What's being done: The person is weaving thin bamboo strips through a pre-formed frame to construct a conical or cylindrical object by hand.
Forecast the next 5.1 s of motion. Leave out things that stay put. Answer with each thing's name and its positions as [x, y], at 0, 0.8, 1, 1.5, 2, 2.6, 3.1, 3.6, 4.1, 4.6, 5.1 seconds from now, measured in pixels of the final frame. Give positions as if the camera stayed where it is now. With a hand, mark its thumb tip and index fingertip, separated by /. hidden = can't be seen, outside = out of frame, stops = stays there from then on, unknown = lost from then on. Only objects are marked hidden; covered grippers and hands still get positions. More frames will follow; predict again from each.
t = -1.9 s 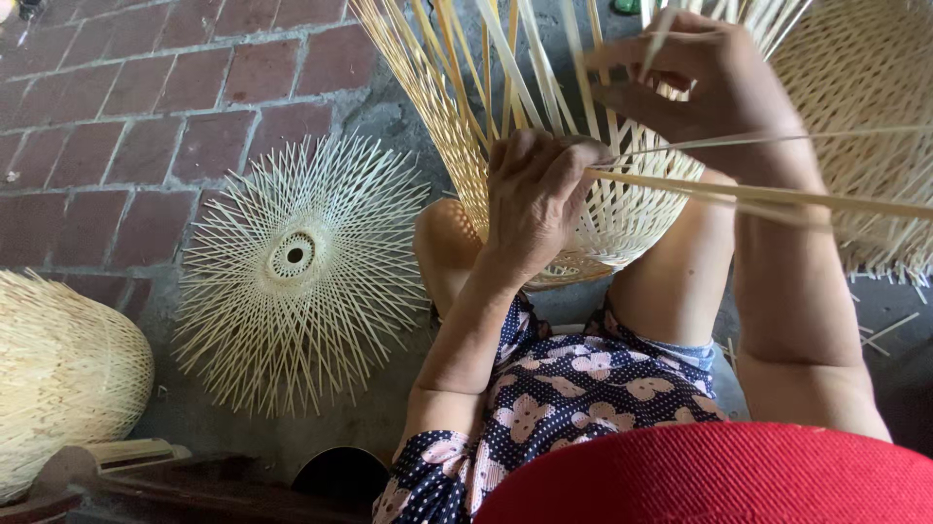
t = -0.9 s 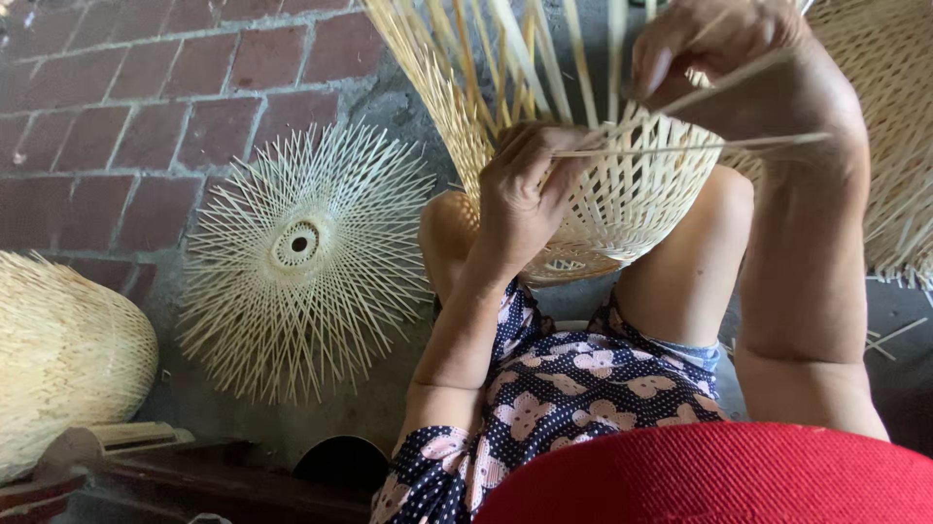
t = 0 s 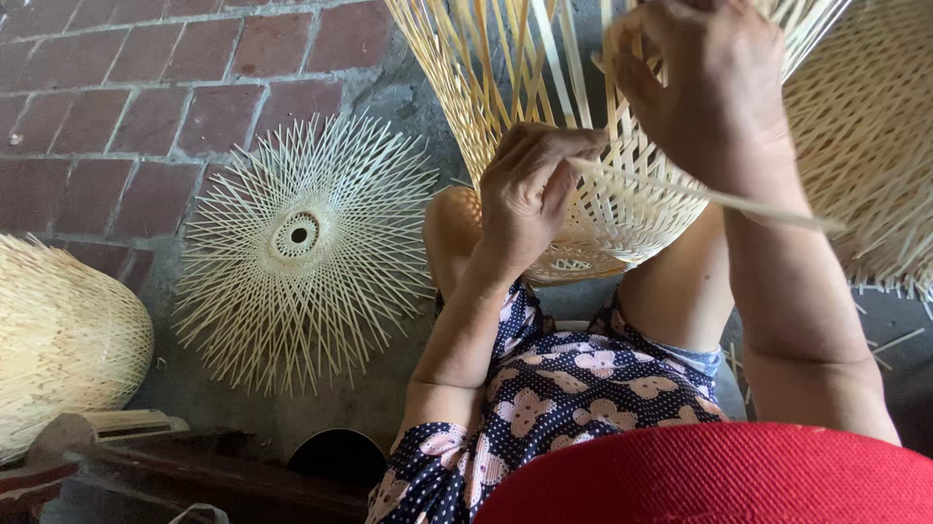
conical woven bamboo basket: [605, 146] [599, 141] [587, 138] [590, 138] [608, 140] [620, 142] [621, 147] [616, 137] [613, 144] [621, 146] [622, 155]
left hand: [592, 150]/[590, 141] [578, 135]/[557, 112] [535, 86]/[501, 50] [537, 93]/[516, 85] [563, 152]/[540, 137] [608, 175]/[582, 130] [622, 164]/[600, 129] [610, 151]/[608, 152] [603, 147]/[590, 123] [604, 157]/[586, 122] [602, 161]/[601, 146]
right hand: [621, 65]/[635, 48] [636, 62]/[651, 51] [651, 55]/[672, 29] [656, 52]/[684, 21] [670, 56]/[693, 44] [679, 65]/[659, 38] [657, 59]/[668, 50] [616, 108]/[634, 74] [669, 103]/[678, 84] [724, 126]/[723, 75] [639, 62]/[653, 48]

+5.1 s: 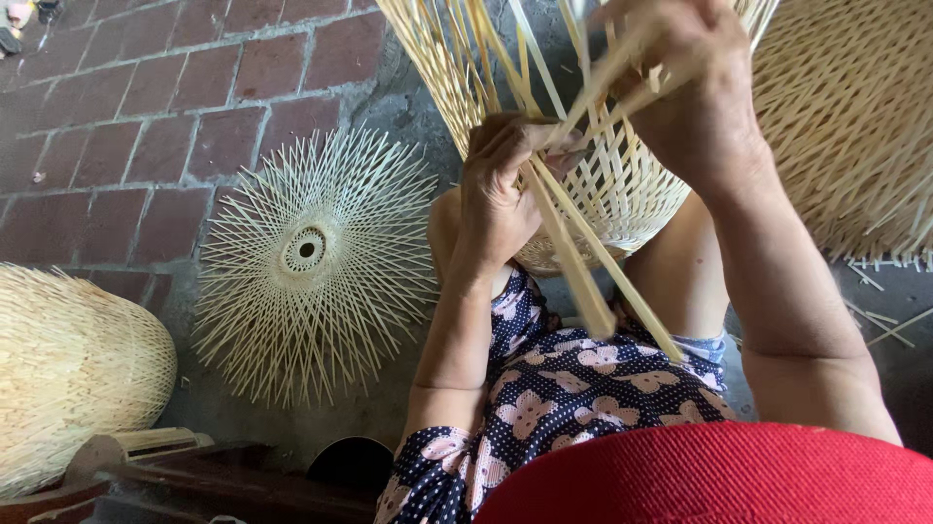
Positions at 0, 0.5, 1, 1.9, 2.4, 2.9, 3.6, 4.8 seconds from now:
conical woven bamboo basket: [598, 153] [592, 145] [585, 149] [586, 131] [584, 127] [581, 157] [575, 144] [555, 154]
left hand: [579, 160]/[574, 147] [573, 161]/[564, 154] [573, 149]/[552, 141] [590, 122]/[558, 112] [592, 129]/[557, 109] [557, 150]/[557, 152] [536, 144]/[536, 132] [514, 131]/[486, 95]
right hand: [606, 59]/[618, 43] [596, 77]/[606, 60] [578, 119]/[582, 97] [615, 41]/[619, 43] [614, 36]/[622, 39] [550, 108]/[557, 89] [580, 36]/[606, 13] [550, 70]/[582, 69]

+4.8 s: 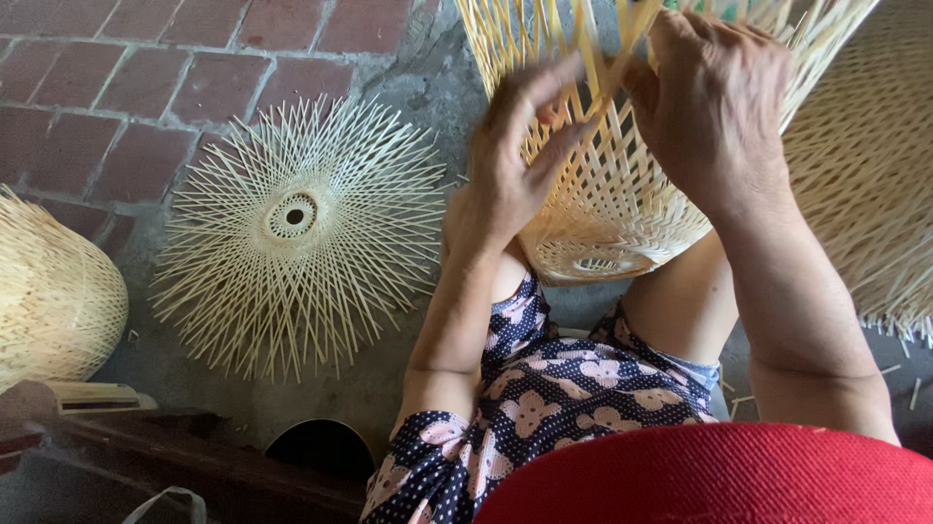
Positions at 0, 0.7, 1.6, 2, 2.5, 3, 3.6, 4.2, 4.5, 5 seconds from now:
left hand: [584, 115]/[564, 73] [615, 131]/[588, 77] [612, 107]/[606, 101] [614, 108]/[604, 103] [612, 96]/[597, 72] [599, 85]/[580, 66] [581, 86]/[578, 67] [569, 4]/outside [613, 0]/[590, 19] [594, 18]/[586, 6]
right hand: [632, 60]/[669, 64] [624, 92]/[628, 64] [633, 35]/[653, 20] [623, 58]/[640, 42] [656, 90]/[661, 75] [610, 88]/[616, 68] [598, 42]/[621, 29] [642, 51]/[646, 31] [662, 49]/[651, 27] [662, 42]/[661, 17]

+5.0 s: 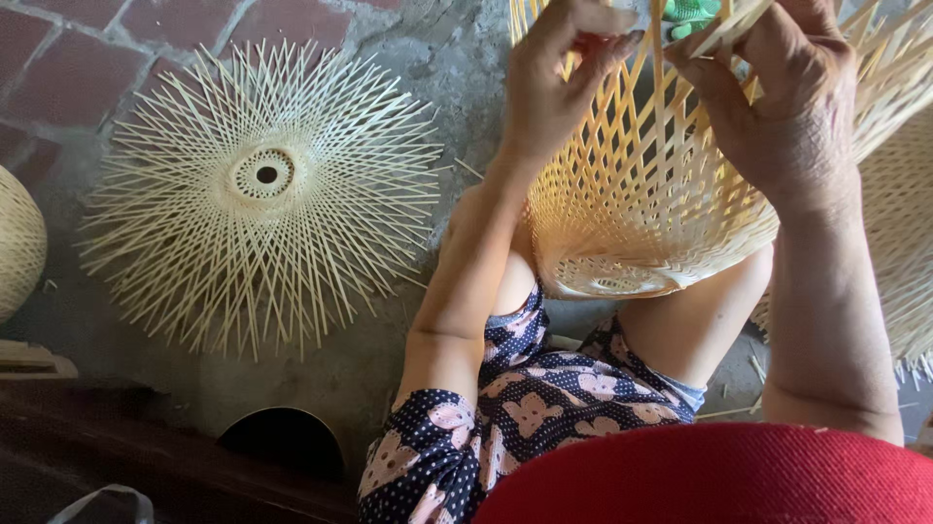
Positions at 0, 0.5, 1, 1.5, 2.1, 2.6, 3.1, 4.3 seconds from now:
conical woven bamboo basket: [653, 153] [648, 150] [648, 156] [643, 162] [631, 165] hidden hidden [759, 263]
left hand: [639, 41]/[632, 28] [657, 36]/outside [652, 47]/outside [658, 57]/[670, 39] [659, 42]/outside [503, 66]/[474, 11] [487, 181]/[487, 158] [504, 243]/[500, 222]
right hand: [712, 75]/[719, 50] [684, 58]/[717, 50] [701, 54]/[718, 39] [688, 45]/[712, 26] [730, 48]/[744, 5] unknown

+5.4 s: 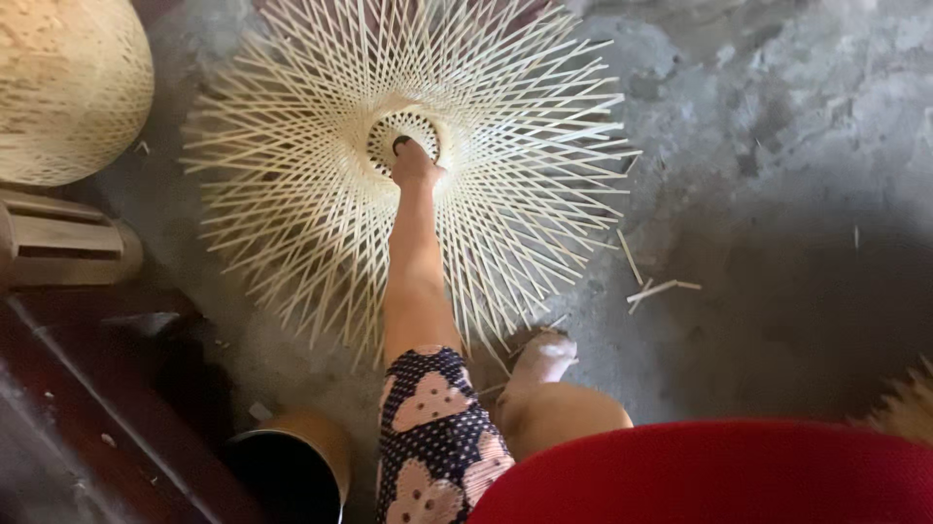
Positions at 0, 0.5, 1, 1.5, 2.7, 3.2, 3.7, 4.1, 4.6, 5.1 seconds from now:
round woven bamboo frame with radiating strips: [405, 148] [716, 177] outside outside outside hidden hidden hidden hidden hidden
left hand: [458, 167]/[419, 137] [694, 177]/[669, 137] outside/[800, 467] outside/[764, 469] outside outside outside outside outside outside
right hand: [740, 467]/[746, 440] [848, 466]/[914, 449] outside outside outside outside outside outside outside outside

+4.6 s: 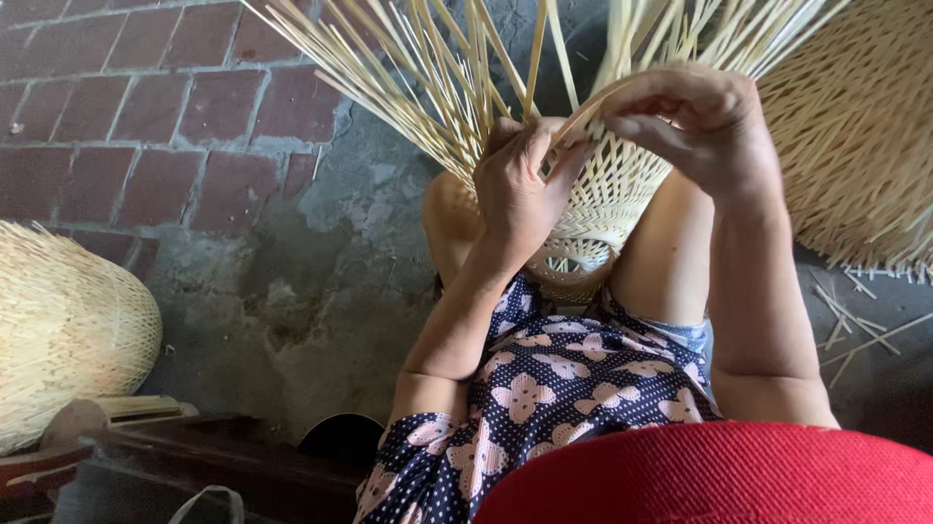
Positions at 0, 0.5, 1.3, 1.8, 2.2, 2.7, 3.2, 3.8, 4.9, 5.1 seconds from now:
round woven bamboo frame with radiating strips: [590, 167] [587, 168] [567, 180] [580, 178] [588, 176] [582, 171] stops
left hand: [588, 144]/[570, 133] [573, 145]/[562, 140] [543, 150]/[509, 137] [575, 151]/[561, 134] [572, 154]/[564, 155] [565, 149]/[558, 138] [565, 156]/[558, 138] [568, 156]/[566, 141] [548, 155]/[541, 140] [571, 145]/[545, 125]
right hand: [618, 126]/[625, 119] [601, 125]/[611, 117] [599, 70]/[621, 77] [594, 88]/[590, 73] [564, 113]/[557, 86] [597, 78]/[614, 42] [644, 53]/[654, 44] [580, 74]/[593, 54] [577, 80]/[599, 49] [599, 60]/[606, 15]

